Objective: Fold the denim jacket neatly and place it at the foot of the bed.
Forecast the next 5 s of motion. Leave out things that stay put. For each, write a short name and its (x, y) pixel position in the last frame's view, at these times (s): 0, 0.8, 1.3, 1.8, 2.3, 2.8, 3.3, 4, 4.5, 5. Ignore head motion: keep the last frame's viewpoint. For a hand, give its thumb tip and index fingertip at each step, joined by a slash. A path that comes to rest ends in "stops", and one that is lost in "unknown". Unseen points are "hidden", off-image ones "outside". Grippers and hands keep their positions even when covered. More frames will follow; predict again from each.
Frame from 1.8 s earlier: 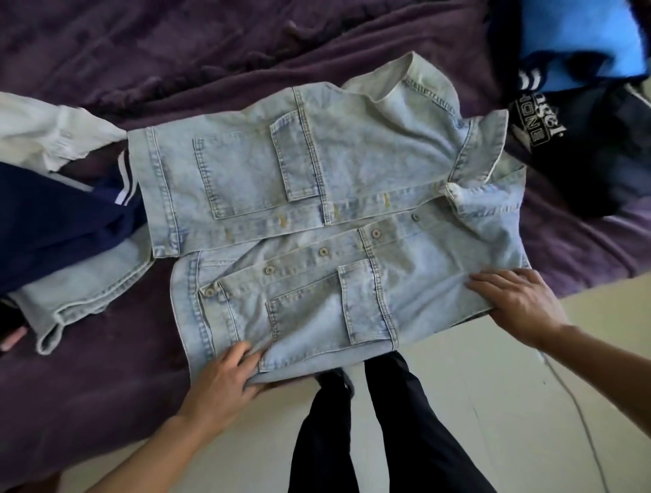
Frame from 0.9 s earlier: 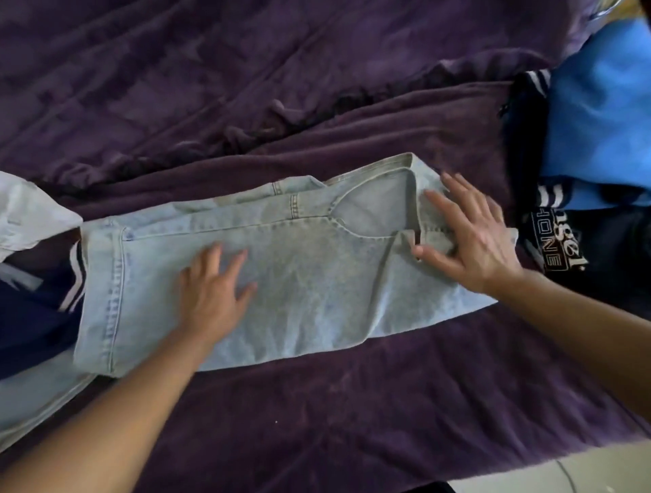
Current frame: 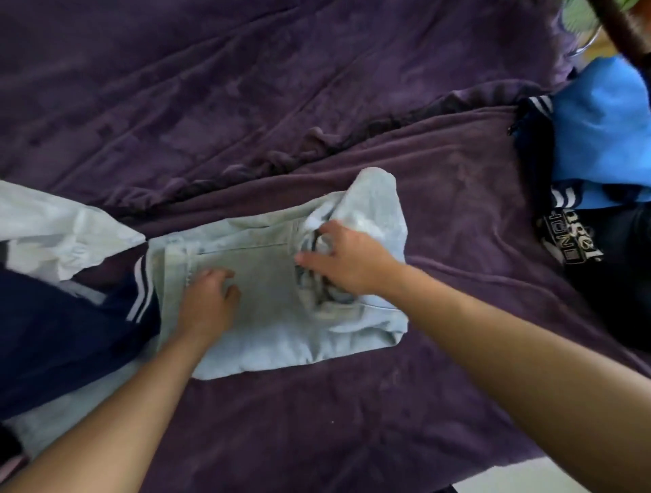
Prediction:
light blue denim jacket: (285, 280) (294, 281) (278, 284) (180, 297) (194, 312) (197, 304) (348, 438) outside outside outside
left hand: (232, 288)/(230, 274) (293, 312)/(294, 306) (206, 294)/(212, 275) (92, 309)/(92, 302) (159, 338)/(149, 306) (177, 359)/(191, 336) (337, 375)/(347, 365) outside outside outside
right hand: (297, 257)/(321, 243) (387, 252)/(398, 263) (312, 259)/(324, 238) (164, 326)/(163, 315) (229, 323)/(274, 298) (228, 342)/(266, 310) (406, 444)/(404, 377) outside outside outside

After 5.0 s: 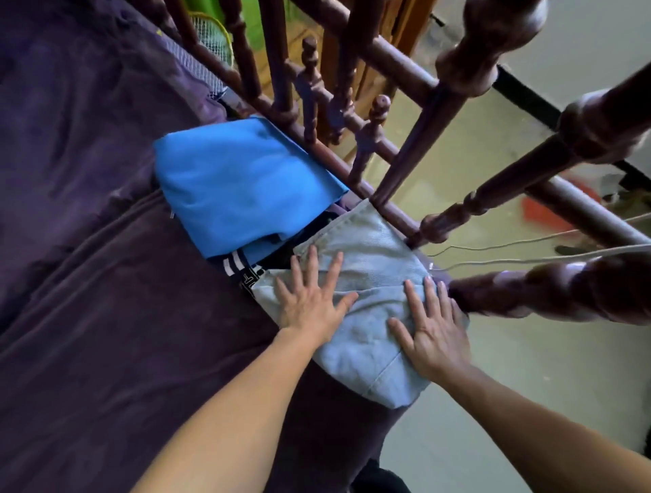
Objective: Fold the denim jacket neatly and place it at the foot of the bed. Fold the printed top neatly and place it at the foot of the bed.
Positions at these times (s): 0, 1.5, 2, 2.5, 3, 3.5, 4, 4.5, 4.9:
right hand: (392, 318)/(409, 279) outside outside outside outside outside outside unknown

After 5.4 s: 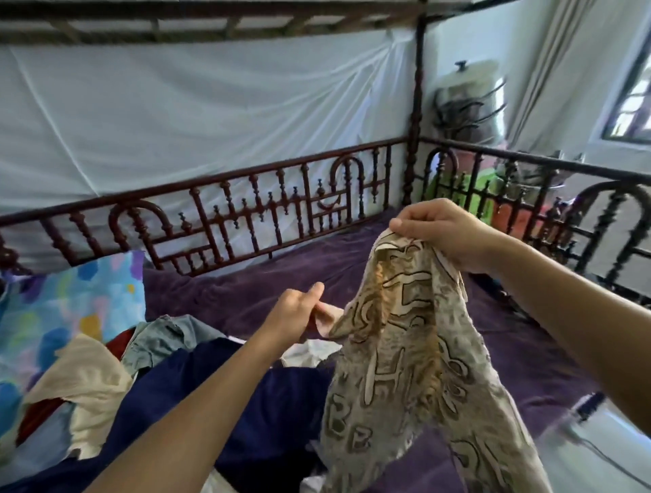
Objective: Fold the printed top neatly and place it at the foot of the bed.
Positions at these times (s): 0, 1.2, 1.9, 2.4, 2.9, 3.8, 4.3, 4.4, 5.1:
beige letter-print top: (407, 366) (519, 313) (482, 268) (541, 216) (466, 294) (423, 375) (429, 372) (430, 371) (429, 387)
left hand: (326, 288)/(333, 322) (505, 215)/(518, 215) (464, 191)/(473, 196) (499, 150)/(504, 149) (390, 277)/(402, 282) (363, 367)/(366, 366) (388, 380)/(389, 382) (390, 373)/(390, 378) (369, 352)/(366, 364)
right hand: (390, 226)/(394, 241) (572, 226)/(573, 241) (558, 187)/(557, 199) (588, 139)/(577, 153) (452, 302)/(463, 305) (455, 332)/(452, 336) (465, 344)/(460, 343) (453, 340)/(455, 341) (404, 312)/(411, 326)

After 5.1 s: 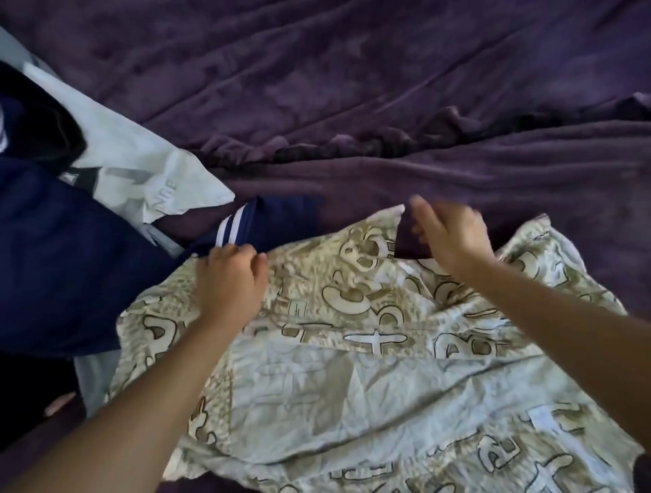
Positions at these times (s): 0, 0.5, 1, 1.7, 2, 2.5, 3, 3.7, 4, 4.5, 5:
beige letter-print top: (356, 366) (326, 309) (338, 314) (357, 312) (375, 325) (373, 327) (383, 342) (391, 327) (383, 312) (379, 324) (380, 298)
left hand: (267, 253)/(254, 269) (214, 202)/(203, 203) (262, 174)/(256, 190) (238, 218)/(216, 190) (214, 269)/(223, 241) (357, 490)/(342, 451) (307, 438)/(288, 383) (242, 296)/(227, 295) (250, 397)/(230, 342) (220, 323)/(219, 312) (289, 375)/(295, 375)
right hand: (415, 197)/(417, 229) (344, 65)/(308, 52) (347, 183)/(370, 174) (443, 212)/(462, 176) (497, 273)/(511, 223) (476, 434)/(471, 391) (471, 430)/(473, 377) (562, 294)/(566, 284) (458, 335)/(471, 283) (468, 336)/(469, 311) (478, 363)/(471, 367)

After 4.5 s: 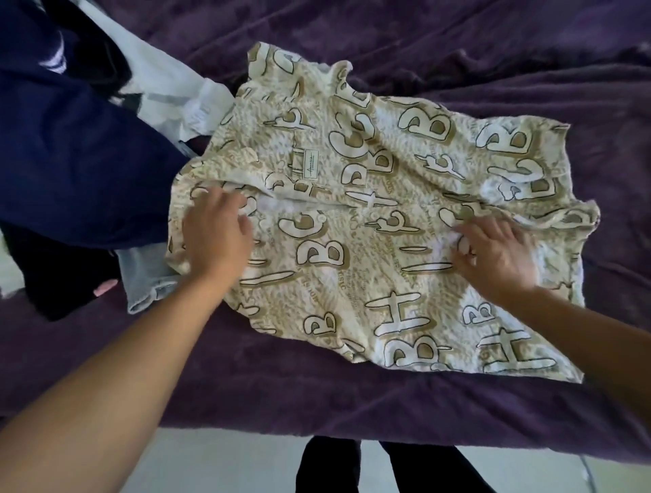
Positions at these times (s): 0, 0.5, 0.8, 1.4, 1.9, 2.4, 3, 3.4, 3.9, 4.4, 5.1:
beige letter-print top: (376, 229) (379, 213) (383, 192) (384, 195) (372, 243) (374, 269) (392, 277) (397, 281) (371, 256) (376, 234) (410, 339)
left hand: (243, 214)/(242, 206) (297, 274)/(301, 276) (338, 243)/(328, 233) (328, 270)/(334, 283) (326, 395)/(310, 383) (323, 409)/(317, 424) (353, 466)/(327, 452) (283, 294)/(279, 289) (180, 230)/(187, 227) (288, 87)/(259, 74) (265, 314)/(277, 295)
right hand: (454, 248)/(457, 230) (461, 275)/(455, 281) (459, 221)/(456, 215) (464, 272)/(449, 250) (477, 338)/(477, 295) (501, 374)/(498, 362) (492, 447)/(493, 383) (492, 292)/(490, 279) (398, 211)/(394, 183) (450, 146)/(468, 109) (590, 271)/(589, 273)

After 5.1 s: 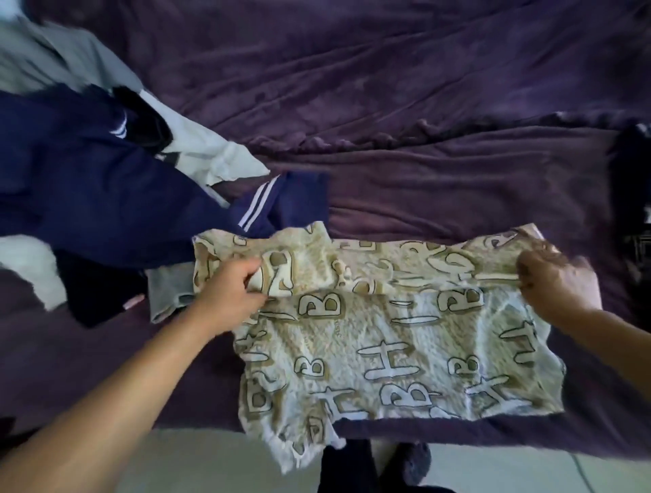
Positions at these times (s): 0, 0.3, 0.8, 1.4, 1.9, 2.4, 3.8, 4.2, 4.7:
beige letter-print top: (387, 325) (391, 342) (384, 346) (385, 355) (390, 352) (384, 336) (425, 334) (405, 346) (356, 336)
left hand: (270, 302)/(280, 285) outside/(275, 474) (291, 438)/(297, 446) (292, 434)/(269, 424) (242, 353)/(272, 368) (233, 302)/(175, 292) (398, 335)/(382, 308) (306, 297)/(299, 294) (270, 307)/(272, 303)
right hand: (527, 270)/(527, 272) (525, 382)/(515, 374) (497, 371)/(486, 359) (361, 445)/(348, 402) (388, 399)/(395, 387) (312, 349)/(311, 313) (520, 331)/(553, 324) (446, 315)/(451, 311) (333, 338)/(329, 331)

